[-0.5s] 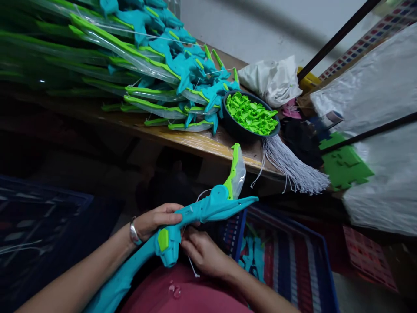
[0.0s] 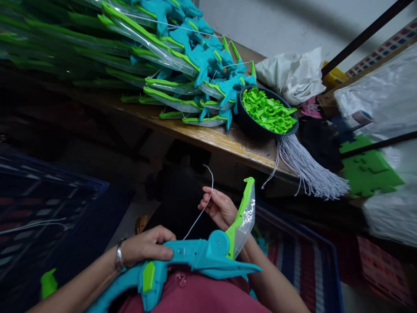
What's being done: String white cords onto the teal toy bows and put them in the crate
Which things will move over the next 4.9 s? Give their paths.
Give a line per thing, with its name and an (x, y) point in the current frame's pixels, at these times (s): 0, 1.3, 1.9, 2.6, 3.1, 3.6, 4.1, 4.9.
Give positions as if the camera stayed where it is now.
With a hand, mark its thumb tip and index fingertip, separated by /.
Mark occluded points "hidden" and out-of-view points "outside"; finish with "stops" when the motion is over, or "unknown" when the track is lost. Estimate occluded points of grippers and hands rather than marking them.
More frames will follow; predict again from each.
teal toy bow with green tips: (152, 276) (137, 274) (138, 273) (167, 245) (184, 237) (187, 248) (87, 298) (91, 298)
white cord: (199, 216) (192, 216) (192, 215) hidden hidden (174, 198) (13, 306) outside
left hand: (174, 255)/(172, 260) (159, 256)/(150, 267) (159, 255)/(151, 267) (191, 244)/(187, 234) (68, 230)/(37, 229) outside/(65, 229) outside/(48, 297) outside
right hand: (212, 192)/(204, 189) (231, 176)/(230, 180) (230, 175)/(229, 180) unknown

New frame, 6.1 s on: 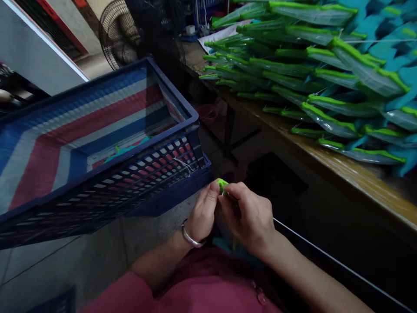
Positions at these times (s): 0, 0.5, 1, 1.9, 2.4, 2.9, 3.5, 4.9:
teal toy bow with green tips: (238, 248) (254, 264) (263, 274) (269, 265) (286, 268) (277, 269) (281, 272) (273, 270)
white cord: (323, 252) (328, 244) (338, 262) (332, 253) (360, 267) (355, 264) (370, 280) (355, 267)
left hand: (215, 184)/(223, 191) (216, 183)/(225, 190) (225, 180)/(230, 183) (231, 186)/(232, 191) (238, 184)/(236, 189) (241, 182)/(238, 190) (243, 186)/(238, 193) (252, 194)/(244, 200)
right hand: (224, 197)/(221, 192) (227, 186)/(227, 191) (231, 180)/(228, 185) (243, 192)/(240, 188) (250, 193)/(235, 187) (247, 201)/(246, 195) (255, 201)/(251, 206) (254, 200)/(248, 198)

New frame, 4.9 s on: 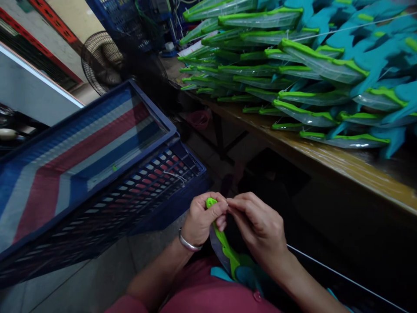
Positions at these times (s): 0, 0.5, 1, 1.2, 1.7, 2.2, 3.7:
teal toy bow with green tips: (254, 283) (215, 208) (230, 268) (251, 281) (252, 282) (256, 284) outside
white cord: (332, 271) (271, 239) (235, 221) (324, 276) (339, 281) (340, 280) (250, 226)
left hand: (230, 203)/(226, 208) (236, 213)/(234, 207) (230, 205)/(229, 207) (227, 202)/(225, 208) (229, 203)/(225, 211) (227, 200)/(224, 213) (239, 210)/(232, 221)

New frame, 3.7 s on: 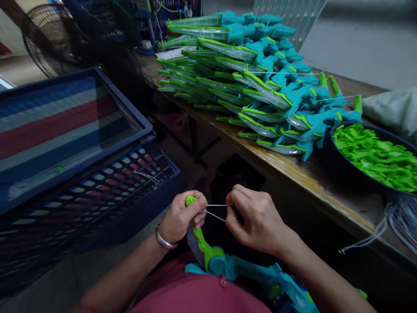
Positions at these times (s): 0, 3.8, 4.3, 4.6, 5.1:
teal toy bow with green tips: hidden hidden hidden outside (267, 219)
right hand: (230, 207)/(230, 213) (131, 153)/(123, 146) (135, 163)/(120, 142) (170, 193)/(159, 181) (261, 233)/(258, 233)

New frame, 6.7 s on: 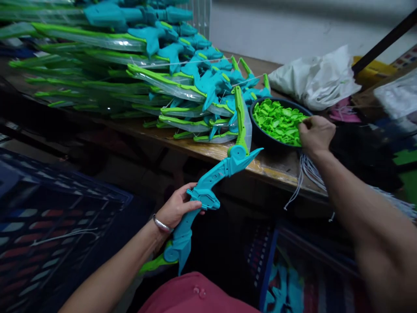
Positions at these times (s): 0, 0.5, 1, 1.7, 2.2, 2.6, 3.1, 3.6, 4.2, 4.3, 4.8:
teal toy bow with green tips: (199, 198) (202, 193) (196, 204) (198, 204) (201, 208) (203, 213) (203, 219) (204, 208) (185, 192) (167, 196) (169, 201)
small green plastic cap: (304, 128) (221, 192) (207, 208) (202, 212) (207, 212) (209, 215) (209, 221) (209, 210) (178, 190) (160, 190) hidden
left hand: (204, 204)/(201, 186) (212, 198)/(202, 178) (206, 206)/(199, 187) (198, 202)/(200, 191) (208, 217)/(203, 196) (210, 220)/(202, 201) (214, 224)/(206, 208) (210, 212)/(200, 199) (183, 183)/(189, 174) (175, 175)/(190, 177) (177, 176)/(190, 205)
right hand: (298, 125)/(300, 124) (222, 196)/(214, 187) (206, 213)/(198, 199) (208, 214)/(206, 215) (214, 212)/(213, 216) (210, 218)/(210, 204) (212, 223)/(213, 217) (208, 217)/(208, 204) (269, 136)/(265, 139) (283, 126)/(279, 126) (287, 117)/(290, 117)

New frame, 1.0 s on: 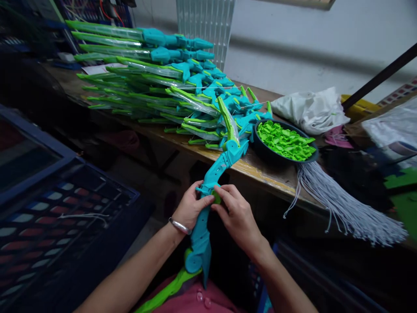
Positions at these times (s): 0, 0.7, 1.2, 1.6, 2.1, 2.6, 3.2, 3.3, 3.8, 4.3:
teal toy bow with green tips: (207, 195) (209, 194) (212, 196) (214, 200) (214, 204) (214, 199) (201, 181) (188, 181) (187, 188) (188, 236)
small green plastic cap: (217, 197) (213, 199) (218, 199) (219, 203) (219, 206) (218, 201) (195, 179) (183, 175) hidden hidden
small green plastic cap: hidden hidden hidden hidden hidden hidden hidden hidden (292, 148) (205, 238)
left hand: (217, 195)/(210, 183) (210, 191)/(211, 185) (219, 202)/(213, 189) (220, 204)/(213, 193) (224, 207)/(216, 198) (219, 201)/(210, 193) (202, 171)/(203, 169) (196, 165)/(205, 171) (195, 169)/(203, 193) (200, 216)/(199, 247)
right hand: (216, 202)/(210, 188) (218, 201)/(217, 202) (224, 199)/(222, 202) (220, 203)/(219, 195) (222, 206)/(222, 205) (218, 205)/(217, 196) (271, 147)/(267, 150) (282, 142)/(279, 142) (286, 136)/(290, 136) (216, 239)/(209, 240)

